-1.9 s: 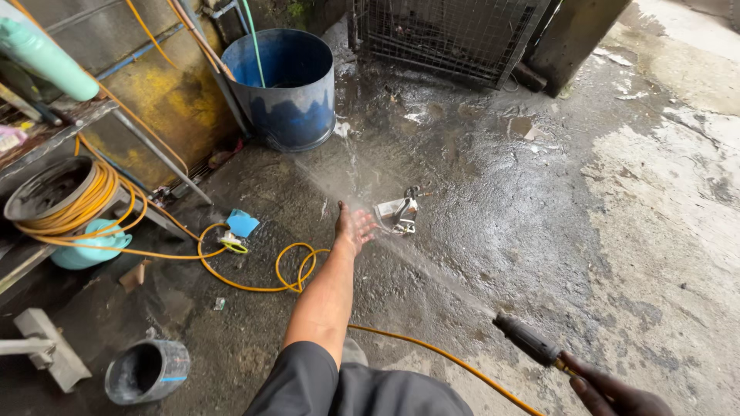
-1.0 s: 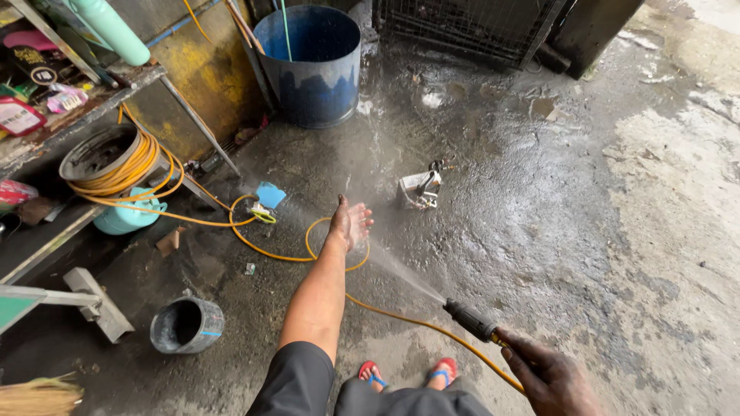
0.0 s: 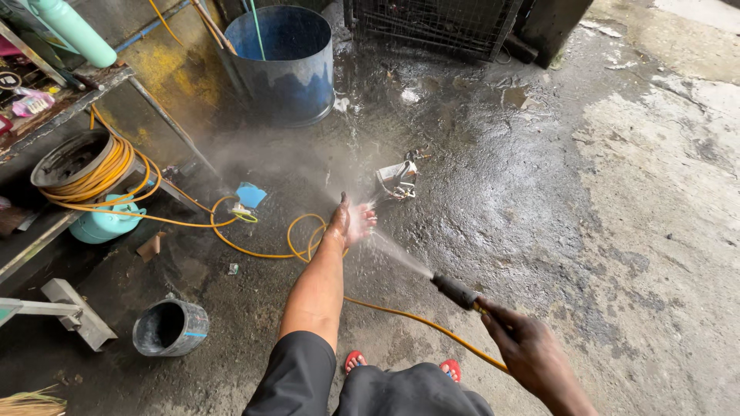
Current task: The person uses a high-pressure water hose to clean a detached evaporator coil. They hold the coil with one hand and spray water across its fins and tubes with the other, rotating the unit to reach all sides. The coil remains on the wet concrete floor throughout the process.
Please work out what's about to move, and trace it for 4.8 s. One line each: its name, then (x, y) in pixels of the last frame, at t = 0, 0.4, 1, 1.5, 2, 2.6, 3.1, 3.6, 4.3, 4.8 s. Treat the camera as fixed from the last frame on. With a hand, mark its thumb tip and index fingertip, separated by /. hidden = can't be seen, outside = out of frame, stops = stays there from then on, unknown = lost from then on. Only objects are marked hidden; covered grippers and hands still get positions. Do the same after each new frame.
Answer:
black spray nozzle on yellow hose: (457, 292) (452, 291) (463, 301) (463, 286) (453, 290) (434, 273) (392, 256) (358, 283) (352, 293) (351, 299)
left hand: (343, 191)/(373, 204) (357, 209)/(358, 213) (345, 224)/(364, 212) (349, 220)/(382, 211) (350, 181)/(353, 193) (339, 180)/(360, 190) (341, 211)/(347, 217) (364, 282)/(371, 293) (350, 298)/(362, 307) (349, 305)/(363, 310)
right hand: (487, 321)/(488, 310) (484, 320)/(479, 308) (493, 329)/(487, 313) (494, 322)/(490, 308) (485, 318)/(481, 305) (463, 299)/(460, 287) (415, 276)/(411, 265) (358, 251)/(364, 248) (321, 257)/(318, 266) (329, 257)/(331, 260)

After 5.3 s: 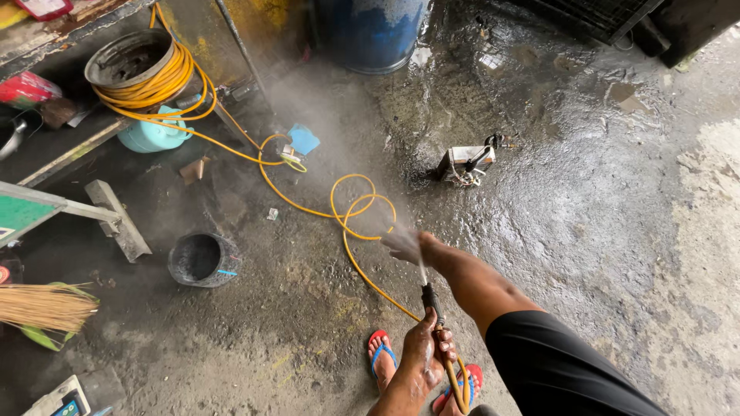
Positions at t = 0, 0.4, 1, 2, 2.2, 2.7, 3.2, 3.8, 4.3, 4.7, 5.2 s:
black spray nozzle on yellow hose: (430, 300) (427, 296) (464, 246) (542, 202) (548, 194) (543, 190) (542, 193) (539, 185) (538, 187) (544, 192) (564, 198)
metal evaporator coil with tubes: (467, 164) (467, 164) (467, 164) (467, 164) (467, 164) (467, 164) (502, 159) (507, 160) (515, 162) stops
left hand: (426, 307)/(436, 325) (424, 303)/(435, 320) (427, 227)/(433, 231) (519, 184)/(516, 181) (529, 176)/(526, 174) (516, 160)/(517, 160) (517, 162)/(516, 162) (499, 140)/(500, 151) (497, 141)/(492, 148) (505, 160)/(502, 148) (504, 160)/(504, 147)
right hand: (397, 252)/(395, 248) (398, 229)/(398, 222) (484, 270)/(479, 256) (548, 224)/(552, 214) (550, 216)/(555, 207) (549, 213)/(552, 203) (547, 215)/(550, 206) (543, 207)/(547, 197) (541, 209)/(544, 200) (547, 214)/(551, 204) (572, 216)/(575, 210)

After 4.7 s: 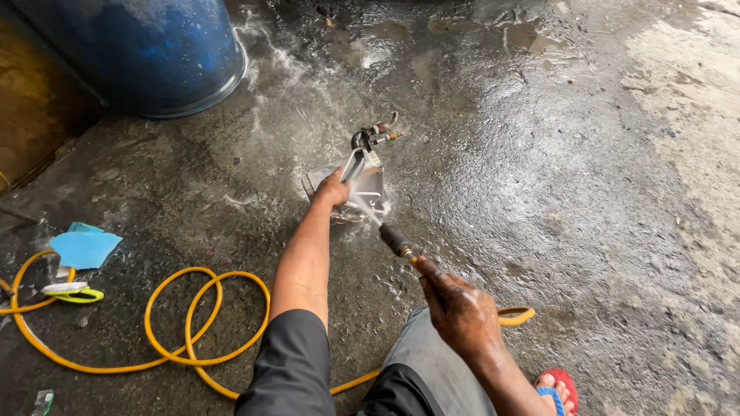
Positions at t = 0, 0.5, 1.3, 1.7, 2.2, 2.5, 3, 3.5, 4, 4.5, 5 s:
black spray nozzle on yellow hose: (395, 240) (445, 226) (460, 244) (458, 242) (448, 250) (447, 254) (451, 247) (435, 247) (417, 249) (407, 255) (403, 270)
left hand: (353, 183)/(342, 167) (350, 185)/(342, 165) (344, 171)/(341, 159) (341, 169)/(336, 157) (342, 165)/(335, 155) (341, 163)/(335, 153) (342, 165)/(336, 152) (343, 170)/(337, 155) (337, 169)/(334, 154) stops
right hand: (424, 285)/(421, 258) (478, 259)/(478, 241) (495, 273)/(493, 256) (487, 279)/(485, 261) (476, 286)/(472, 269) (479, 288)/(476, 270) (482, 287)/(480, 269) (469, 287)/(468, 267) (452, 292)/(451, 272) (438, 300)/(436, 279) (429, 310)/(426, 289)

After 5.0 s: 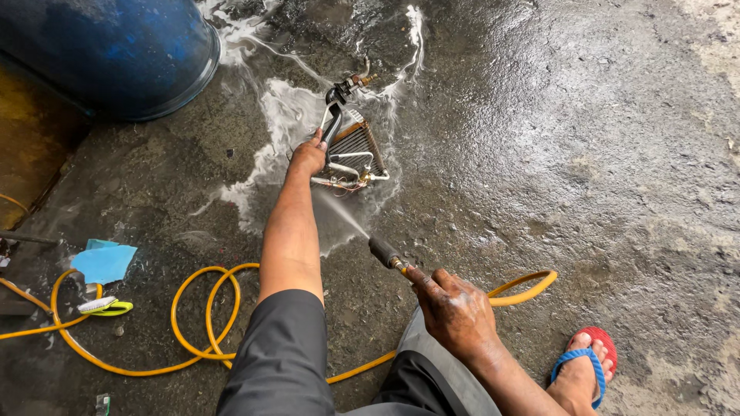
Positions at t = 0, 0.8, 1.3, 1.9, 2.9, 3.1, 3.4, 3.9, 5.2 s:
black spray nozzle on yellow hose: (384, 252) (382, 249) (375, 238) (377, 223) (415, 220) (421, 215) (437, 216) (423, 217) (419, 207)
right hand: (416, 291)/(410, 270) (412, 283)/(408, 263) (403, 274)/(398, 252) (404, 263)/(404, 241) (447, 250)/(446, 234) (456, 247)/(456, 230) (461, 245)/(470, 232) (459, 249)/(466, 233) (449, 245)/(456, 230)

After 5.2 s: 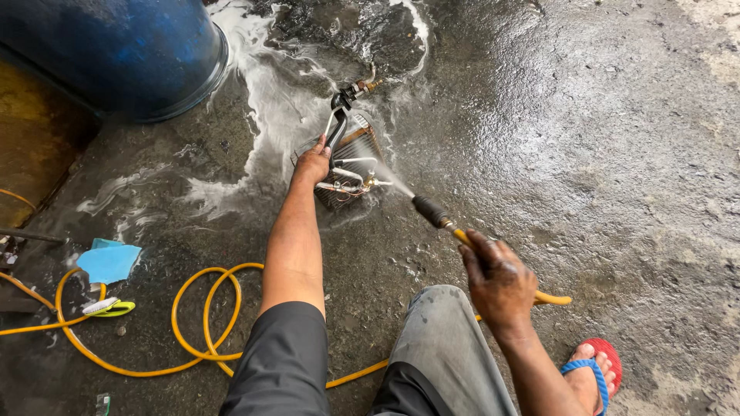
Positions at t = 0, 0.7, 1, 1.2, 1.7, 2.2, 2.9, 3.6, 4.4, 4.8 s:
black spray nozzle on yellow hose: (431, 211) (439, 201) (418, 211) (400, 223) (401, 215) (426, 190) (429, 187) (400, 210) (400, 212) (388, 219)
left hand: (329, 147)/(324, 134) (330, 149)/(324, 134) (330, 148)/(325, 134) (331, 149)/(326, 134) (333, 149)/(326, 135) (342, 158)/(328, 136) (338, 155)/(331, 139) (337, 149)/(332, 149) (332, 140)/(329, 156) (329, 139)/(328, 146)
right hand: (462, 250)/(469, 235) (474, 240)/(481, 223) (453, 248)/(458, 231) (436, 259)/(440, 241) (439, 251)/(444, 231) (462, 229)/(469, 213) (465, 223)/(472, 208) (443, 240)/(445, 223) (439, 245)/(441, 226) (426, 252)/(428, 231)

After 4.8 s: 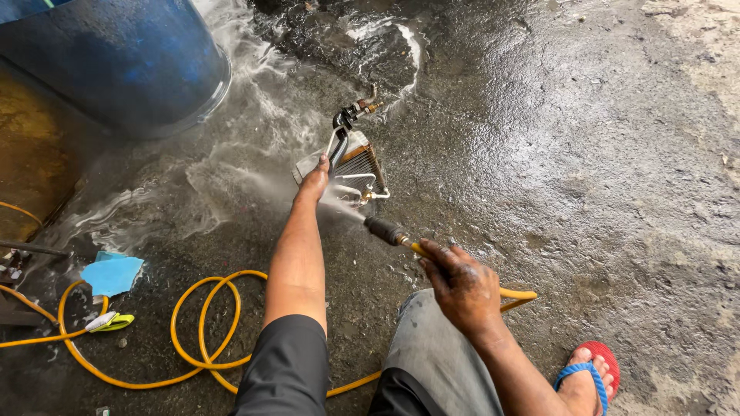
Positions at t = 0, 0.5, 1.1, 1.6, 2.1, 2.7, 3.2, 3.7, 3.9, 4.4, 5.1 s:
black spray nozzle on yellow hose: (385, 231) (446, 187) (412, 214) (442, 195) (426, 212) (452, 232) (435, 236) (419, 235) (402, 243) (410, 254) (440, 246)
metal evaporator coil with tubes: (347, 172) (345, 175) (346, 173) (342, 179) (342, 176) (340, 178) (344, 170) (346, 170) (348, 175) (340, 185) (355, 209)
left hand: (326, 153)/(325, 160) (333, 161)/(323, 153) (330, 158)/(324, 154) (325, 156)/(319, 150) (325, 155)/(317, 148) (321, 153)/(314, 144) (322, 154)/(314, 144) (331, 163)/(322, 149) (338, 175)/(330, 159) (327, 206)/(337, 197) (341, 193)/(341, 190)
right hand: (424, 263)/(424, 242) (478, 227)/(483, 210) (453, 242)/(455, 223) (476, 233)/(483, 217) (460, 251)/(462, 233) (480, 258)/(484, 243) (479, 268)/(485, 248) (456, 272)/(459, 253) (441, 273)/(440, 253) (447, 288)/(444, 266) (477, 273)/(473, 252)

